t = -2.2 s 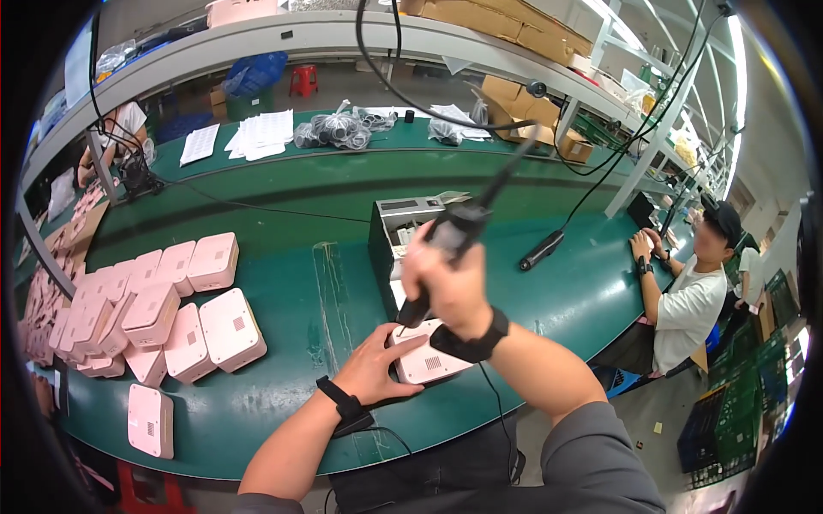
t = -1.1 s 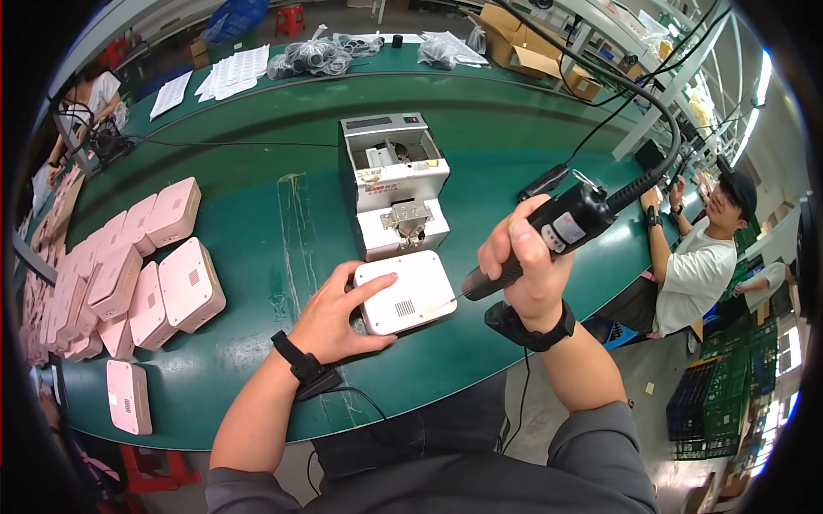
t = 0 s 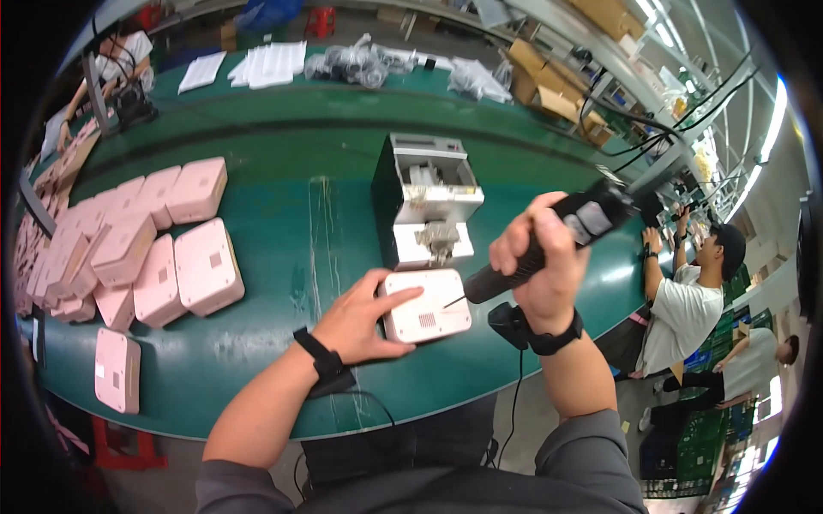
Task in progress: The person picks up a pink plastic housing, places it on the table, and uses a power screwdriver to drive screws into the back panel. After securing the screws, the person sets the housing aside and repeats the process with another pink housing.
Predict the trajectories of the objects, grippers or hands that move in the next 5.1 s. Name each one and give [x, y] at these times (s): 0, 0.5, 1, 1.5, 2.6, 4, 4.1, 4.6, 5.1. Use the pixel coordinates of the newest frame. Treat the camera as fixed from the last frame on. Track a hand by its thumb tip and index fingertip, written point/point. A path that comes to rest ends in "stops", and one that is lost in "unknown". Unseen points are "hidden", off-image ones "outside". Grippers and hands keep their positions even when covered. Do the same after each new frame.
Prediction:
black power screwdriver: [550, 244] [555, 284] [551, 285] [538, 289] [502, 300] [552, 309] [561, 315] [583, 330] [577, 321]
pink plastic housing: [426, 306] [425, 308] [425, 305] [423, 306] [425, 305] [435, 312] [446, 314] [460, 317] [446, 328]
left hand: [406, 347]/[422, 289] [407, 349]/[422, 292] [407, 348]/[421, 291] [406, 348]/[420, 291] [408, 345]/[422, 290] [406, 308]/[407, 326] [411, 319]/[401, 327] [425, 373]/[426, 303] [427, 387]/[415, 315]
right hand: [537, 209]/[528, 208] [540, 273]/[531, 257] [535, 284]/[528, 266] [522, 280]/[516, 266] [531, 275]/[490, 256] [545, 286]/[544, 293] [551, 293]/[547, 301] [592, 310]/[588, 308] [581, 308]/[578, 304]

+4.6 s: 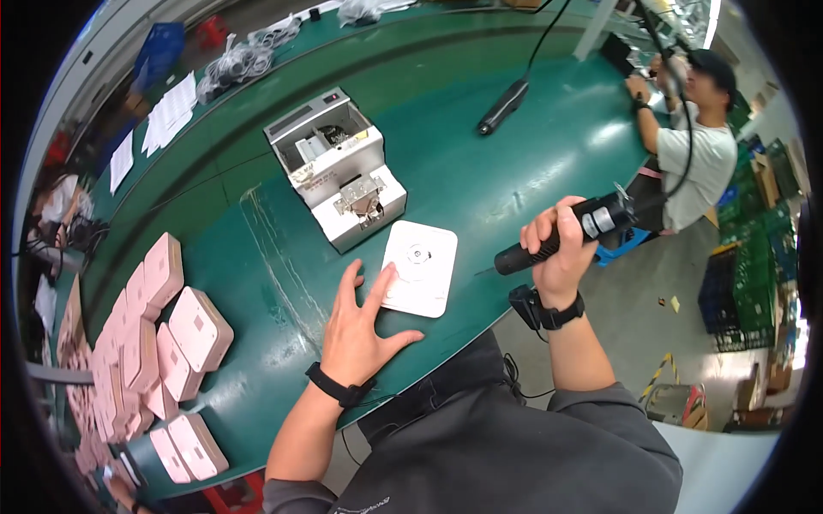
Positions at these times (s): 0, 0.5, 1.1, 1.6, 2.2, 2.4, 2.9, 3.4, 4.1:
black power screwdriver: [563, 233] [554, 222] [562, 240] [558, 233] [540, 201] [552, 216] [476, 129] [415, 133] [435, 148]
pink plastic housing: [418, 269] [402, 289] [204, 176] stops
pink plastic housing: [202, 329] [202, 329] [202, 329] [202, 329] [303, 327] [397, 307] [392, 284] [385, 281] [380, 277]
left hand: [413, 332]/[380, 267] [420, 346]/[372, 285] [313, 302]/[281, 288] [307, 242]/[279, 223] [318, 362]/[287, 317] [391, 354]/[400, 295] [393, 327]/[380, 268] [387, 327]/[376, 265] [383, 325]/[370, 263]
right hand: [566, 207]/[561, 204] [554, 206]/[550, 201] [566, 214]/[558, 205] [565, 204]/[556, 201] [541, 173]/[535, 172] [554, 190]/[547, 186] [447, 94]/[446, 90] [369, 106]/[373, 106] [406, 131]/[410, 134]

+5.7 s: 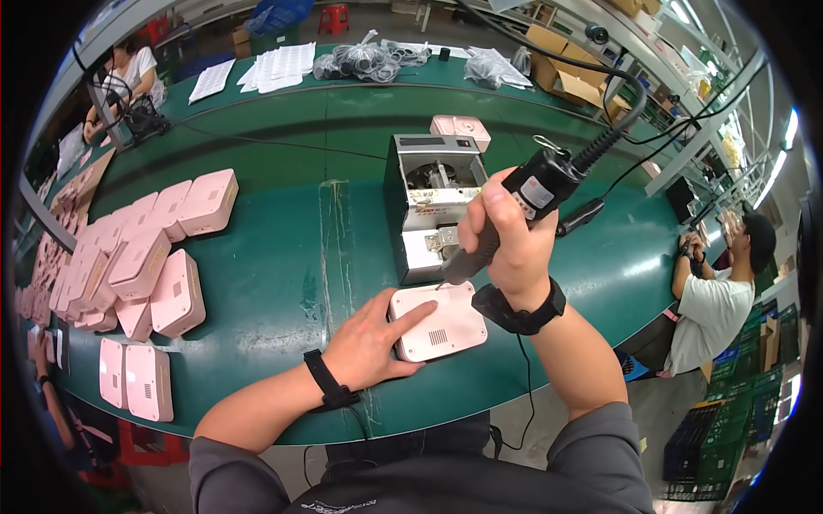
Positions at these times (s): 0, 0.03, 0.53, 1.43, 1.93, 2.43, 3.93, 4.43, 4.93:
black power screwdriver: [512, 215] [514, 213] [526, 203] [465, 241] [541, 184] [581, 269] [553, 265] [578, 282] [583, 290]
pink plastic housing: [437, 320] [437, 320] [438, 322] [436, 325] [425, 313] [425, 310] [415, 315] [439, 328] [433, 331]
left hand: [417, 362]/[436, 304] [417, 362]/[435, 303] [418, 363]/[436, 304] [417, 364]/[437, 307] [402, 355]/[424, 296] [399, 352]/[422, 294] [385, 349]/[412, 289] [397, 379]/[424, 292] [409, 374]/[423, 296]
right hand: [497, 188]/[494, 193] [503, 186]/[499, 190] [509, 163]/[500, 167] [414, 234]/[419, 227] [520, 150]/[516, 149] [569, 246]/[560, 235] [538, 264]/[543, 252] [564, 261]/[562, 265] [602, 263]/[592, 280]

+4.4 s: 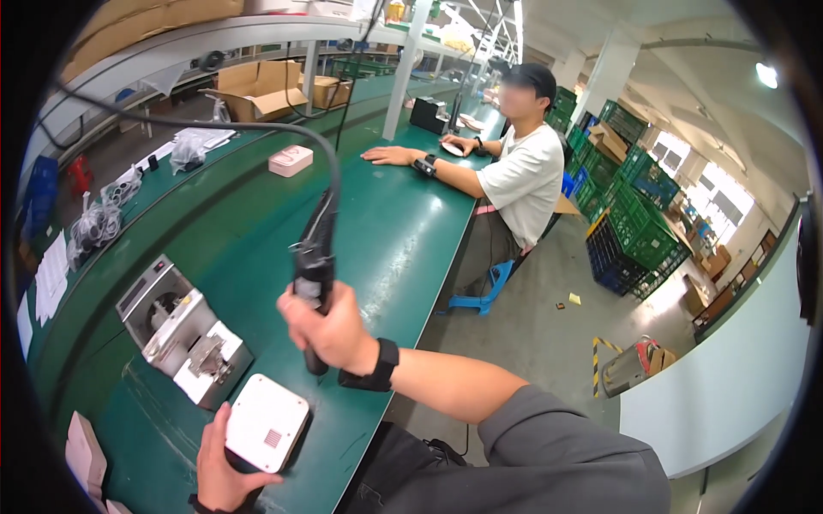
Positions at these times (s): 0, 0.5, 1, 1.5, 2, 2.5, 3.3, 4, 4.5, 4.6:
black power screwdriver: [312, 302] [334, 297] [255, 289] [199, 313] [275, 384] [257, 404] [180, 279] [202, 432] [220, 487] [222, 489]
pink plastic housing: [266, 423] [208, 461] [185, 460] [192, 457] [208, 441] [201, 444] [217, 433] [221, 436] stops
left hand: [283, 481]/[228, 408] [282, 474]/[234, 410] [274, 470]/[234, 418] [273, 473]/[234, 419] [283, 481]/[247, 424] [281, 478]/[250, 427] [285, 457]/[252, 402] [287, 448]/[251, 398] stops
right hand: [282, 299]/[287, 302] [327, 262]/[333, 282] [235, 238]/[238, 251] [170, 271]/[177, 282] [277, 353]/[255, 345] [237, 422]/[247, 388] [154, 273]/[160, 273] [187, 441]/[191, 395] outside/[215, 460] outside/[217, 468]

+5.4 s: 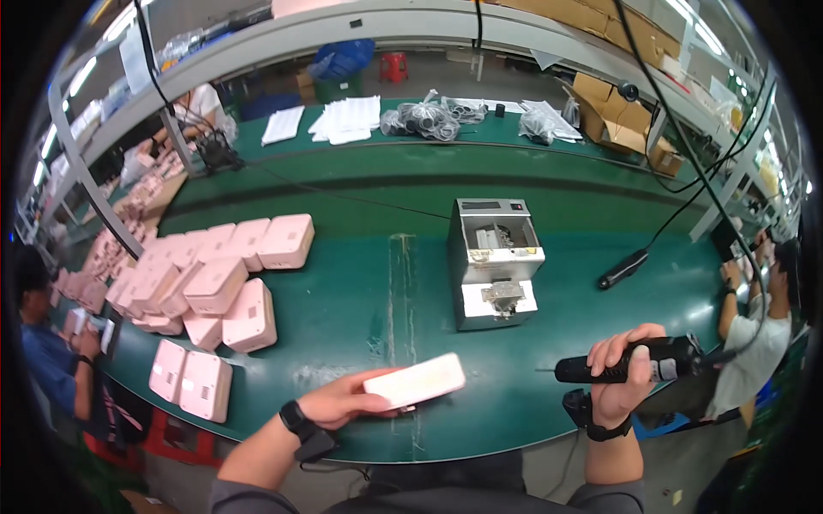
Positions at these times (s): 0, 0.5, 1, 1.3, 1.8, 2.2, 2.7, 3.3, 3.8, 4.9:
black power screwdriver: [628, 361] [604, 366] [617, 383] [616, 364] [621, 392] [633, 338] [576, 266] [602, 294] [595, 286] [568, 288]
pink plastic housing: [414, 383] [399, 235] [415, 208] stops
pink plastic housing: [206, 387] [206, 387] [206, 387] [206, 387] [394, 402] [501, 379] [488, 368] stops
left hand: [387, 392]/[409, 371] [363, 247]/[384, 259] [412, 375]/[411, 353] [247, 402]/[211, 377] [375, 439]/[383, 396] [469, 414]/[501, 371] [465, 401]/[487, 346] unknown
right hand: [642, 350]/[637, 335] [592, 356]/[600, 344] [627, 359]/[625, 357] [627, 338]/[618, 340] [629, 370]/[629, 365] [639, 307]/[633, 299] [566, 235]/[557, 234] [592, 274]/[585, 273] [581, 262]/[578, 262] [560, 269]/[551, 271]

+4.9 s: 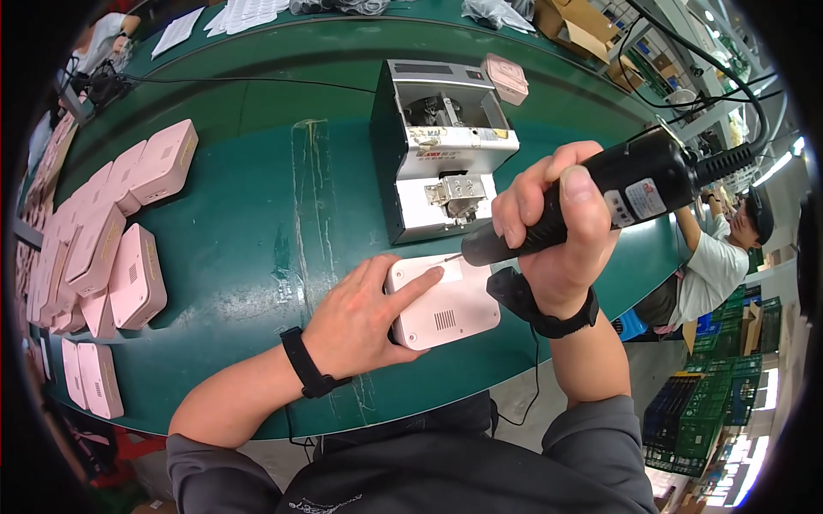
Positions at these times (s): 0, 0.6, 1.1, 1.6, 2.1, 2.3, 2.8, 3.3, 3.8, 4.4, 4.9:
black power screwdriver: [581, 199] [586, 147] [548, 213] [526, 195] [597, 151] [650, 245] [640, 283] [621, 282] [643, 219] [625, 271] [591, 302]
pink plastic housing: [444, 299] [443, 300] [443, 303] [441, 299] [436, 286] [434, 279] stops
left hand: [417, 346]/[439, 271] [416, 345]/[439, 271] [420, 344]/[438, 278] [417, 344]/[440, 277] [411, 334]/[431, 260] [407, 332]/[430, 257] unknown
right hand: [574, 168]/[550, 168] [589, 101]/[560, 102] [531, 187]/[501, 163] [504, 177]/[496, 162] [599, 108]/[570, 106] [677, 207]/[637, 190] [667, 278]/[639, 243] [643, 278]/[617, 252] [654, 191]/[621, 167] [661, 246]/[615, 215] [596, 311]/[572, 263]

